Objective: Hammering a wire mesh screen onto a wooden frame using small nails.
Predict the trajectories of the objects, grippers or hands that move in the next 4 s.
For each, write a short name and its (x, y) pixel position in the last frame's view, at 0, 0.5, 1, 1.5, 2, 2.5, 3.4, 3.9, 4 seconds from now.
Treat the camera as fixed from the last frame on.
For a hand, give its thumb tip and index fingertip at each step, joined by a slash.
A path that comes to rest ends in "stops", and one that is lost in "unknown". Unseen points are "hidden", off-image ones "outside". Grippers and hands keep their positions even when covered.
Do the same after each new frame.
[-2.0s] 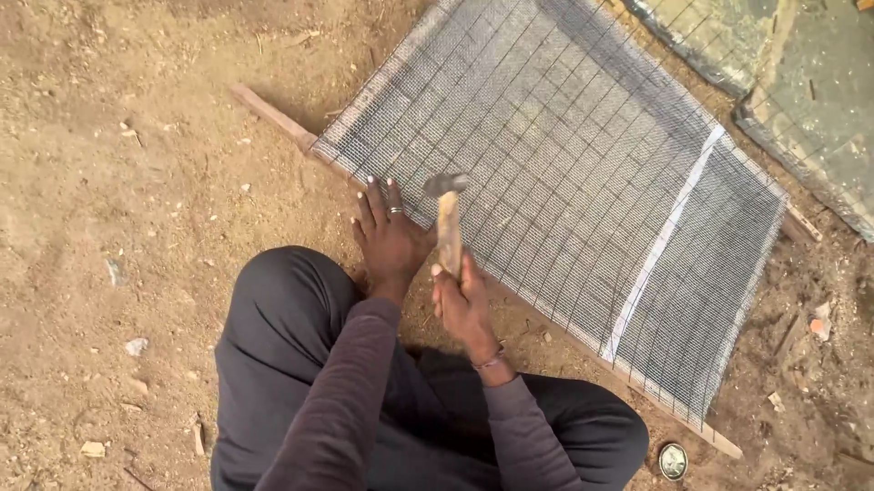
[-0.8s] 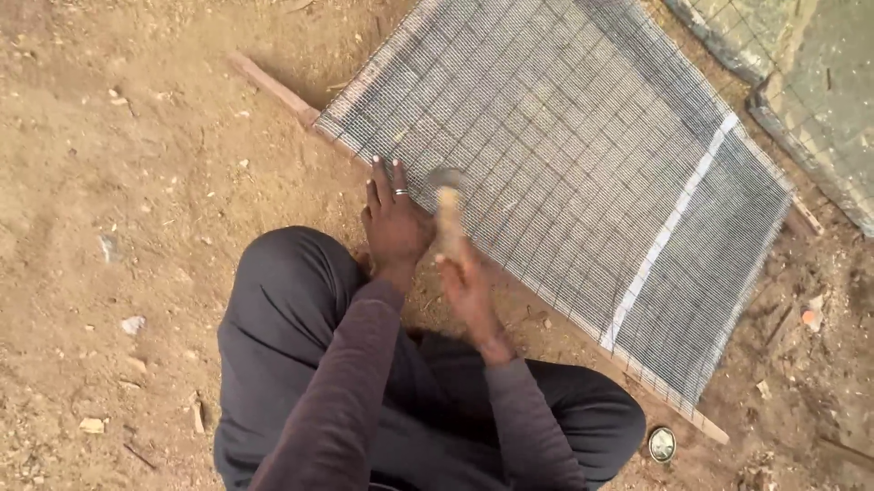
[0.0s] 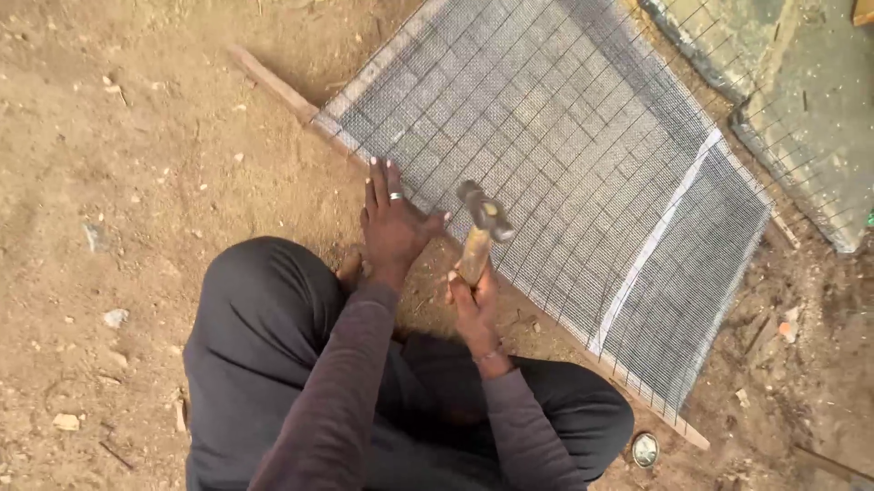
wooden-handled ball-peen hammer: (477, 245) (482, 235) (466, 226) (475, 230) (497, 201) (491, 209) (455, 332) (433, 368) (433, 368)
left hand: (447, 218)/(387, 164) (437, 215)/(392, 165) (437, 210)/(393, 164) (442, 216)/(398, 172) (451, 212)/(397, 164) (449, 218)/(398, 169) (428, 233)/(383, 193) (386, 228)/(361, 199) (400, 234)/(385, 202)
right hand: (453, 275)/(456, 263) (492, 234)/(503, 232) (493, 191)/(501, 199) (492, 206)/(497, 203) (486, 252)/(482, 241) (471, 250)/(474, 245) (472, 377)/(484, 340) (627, 486)/(628, 477) (603, 463)/(606, 457)

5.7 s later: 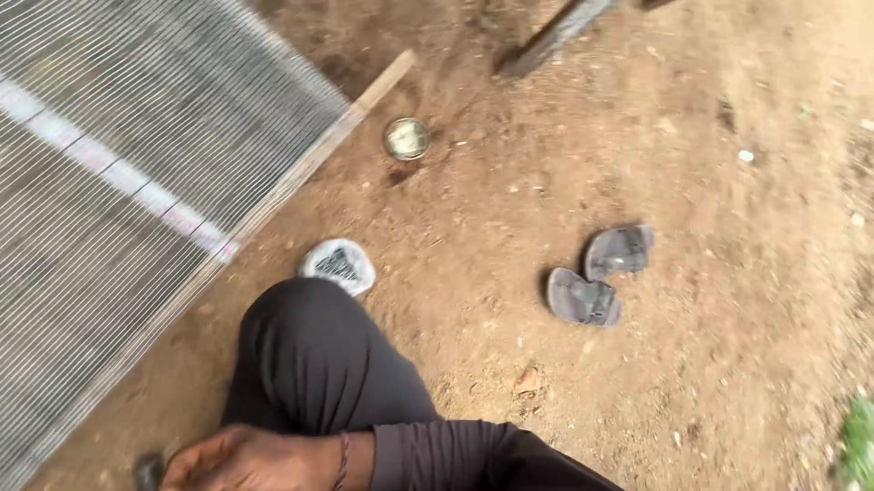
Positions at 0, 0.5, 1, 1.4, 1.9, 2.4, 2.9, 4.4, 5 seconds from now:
wooden-handled ball-peen hammer: (150, 472) (150, 472) (150, 472) (267, 449) (275, 408) (273, 431) (270, 433) (189, 472) (127, 461)

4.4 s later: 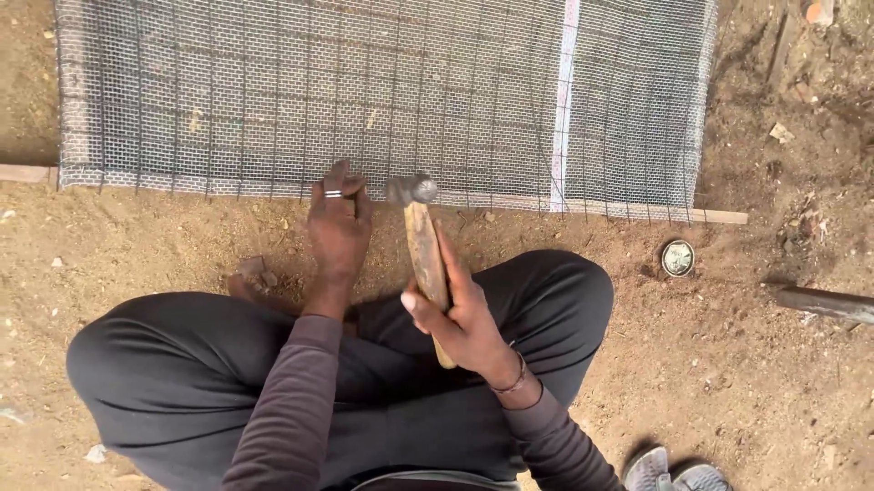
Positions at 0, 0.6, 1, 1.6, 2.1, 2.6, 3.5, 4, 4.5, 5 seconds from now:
wooden-handled ball-peen hammer: (427, 256) (399, 214) (403, 209) (442, 225) (444, 220) (443, 202) (482, 215) (416, 221) (420, 223) (458, 227)
left hand: (361, 189)/(350, 166) (370, 194)/(346, 152) (366, 196)/(341, 151) (369, 203)/(346, 159) (350, 207)/(353, 172) (349, 214)/(357, 194) (357, 216)/(369, 197) (355, 213)/(361, 200) (340, 205)/(342, 171) (344, 204)/(348, 182)
right hand: (408, 299)/(433, 225) (394, 255)/(414, 195) (398, 252)/(420, 193) (423, 254)/(449, 195) (414, 279)/(428, 243) (419, 273)/(416, 245) (431, 283)/(434, 264) (409, 278)/(410, 274) (398, 274)/(397, 269) (412, 274)/(409, 271)

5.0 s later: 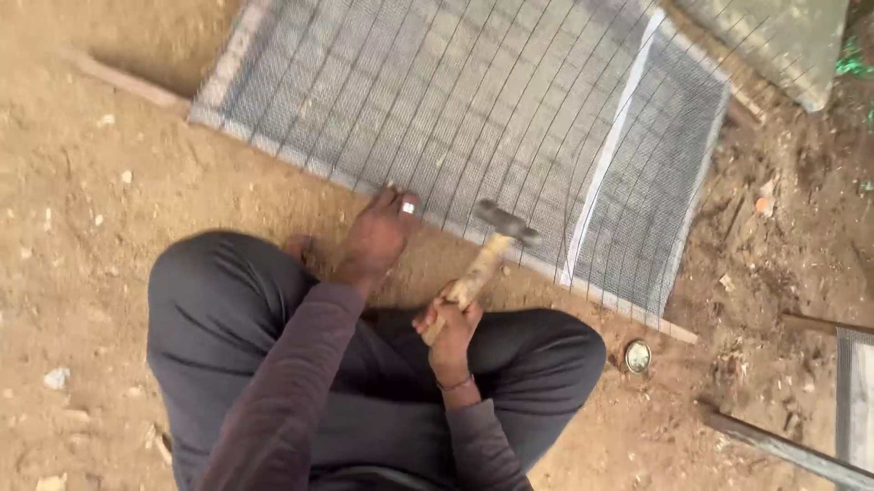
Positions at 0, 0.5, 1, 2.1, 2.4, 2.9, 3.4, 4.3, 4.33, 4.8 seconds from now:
wooden-handled ball-peen hammer: (477, 270) (437, 257) (435, 241) (411, 296) (406, 307) (406, 307) (406, 307) (406, 307) (406, 307) (409, 293)
small metal nail: hidden hidden hidden hidden hidden hidden hidden (519, 374) (518, 376) (466, 384)
left hand: (399, 219)/(409, 202) (402, 214)/(405, 203) (395, 221)/(406, 204) (399, 215)/(410, 189) (406, 227)/(414, 205) (407, 253)/(409, 236) (454, 265)/(458, 249) (510, 382)/(522, 368) (510, 384)/(520, 371) (467, 389)/(463, 383)
right hand: (438, 296)/(435, 293) (426, 295)/(423, 294) (429, 289)/(433, 281) (429, 334)/(437, 310) (560, 361)/(569, 351) (567, 356)/(572, 345) (585, 351)/(591, 348) (539, 371)/(525, 375) (535, 373)/(522, 377) (390, 308)/(406, 289)

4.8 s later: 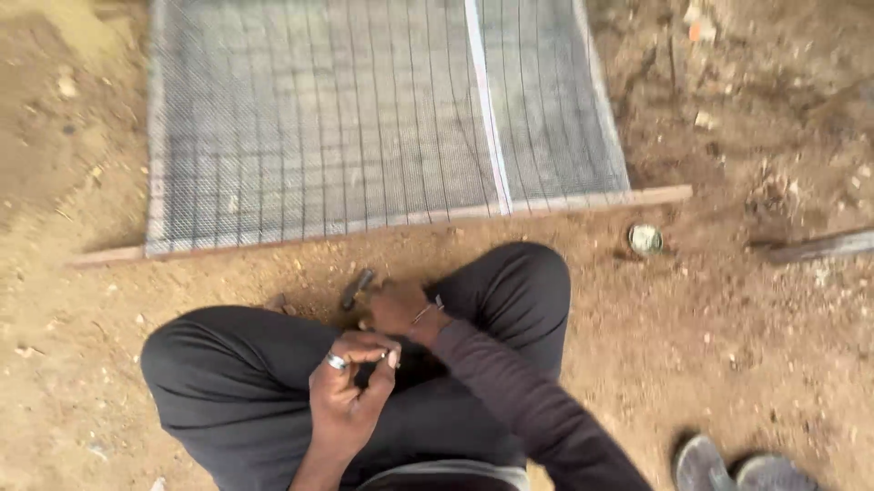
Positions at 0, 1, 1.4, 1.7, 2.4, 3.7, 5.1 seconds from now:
wooden-handled ball-peen hammer: (380, 300) (501, 165) (493, 168) (491, 170) (500, 166) (492, 169) (512, 175)
small metal nail: (386, 353) (434, 202) hidden hidden hidden (451, 194) hidden
left hand: (392, 357)/(381, 353) (433, 210)/(429, 206) (430, 198)/(430, 193) (430, 210)/(430, 198) (442, 207)/(441, 201) (447, 196)/(450, 194) (452, 198)/(454, 182)
right hand: (365, 320)/(377, 297) (497, 193)/(514, 170) (483, 192)/(504, 172) (482, 191)/(503, 175) (480, 192)/(505, 181) (476, 194)/(500, 182) (488, 195)/(502, 166)

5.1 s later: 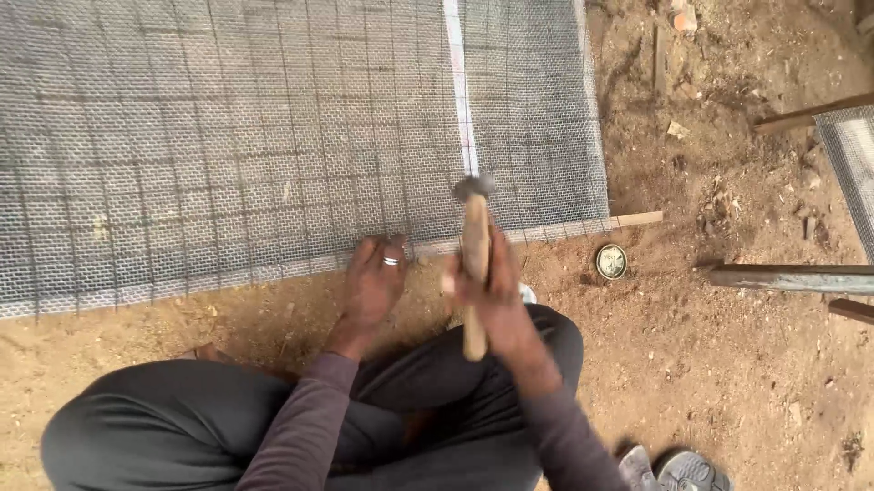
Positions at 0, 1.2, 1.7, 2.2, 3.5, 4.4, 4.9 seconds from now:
wooden-handled ball-peen hammer: (475, 252) (430, 286) (447, 291) (428, 293) (499, 273) (464, 266) (451, 240)
left hand: (401, 257)/(402, 238) (405, 259)/(400, 224) (386, 252)/(385, 233) (392, 256)/(381, 259) (401, 264)/(383, 259) (380, 273)/(389, 242) (383, 264)/(388, 242)
right hand: (449, 277)/(465, 244) (426, 331)/(450, 281) (434, 332)/(450, 287) (422, 326)/(438, 290) (500, 289)/(506, 281) (488, 264)/(491, 250) (459, 273)/(468, 260)

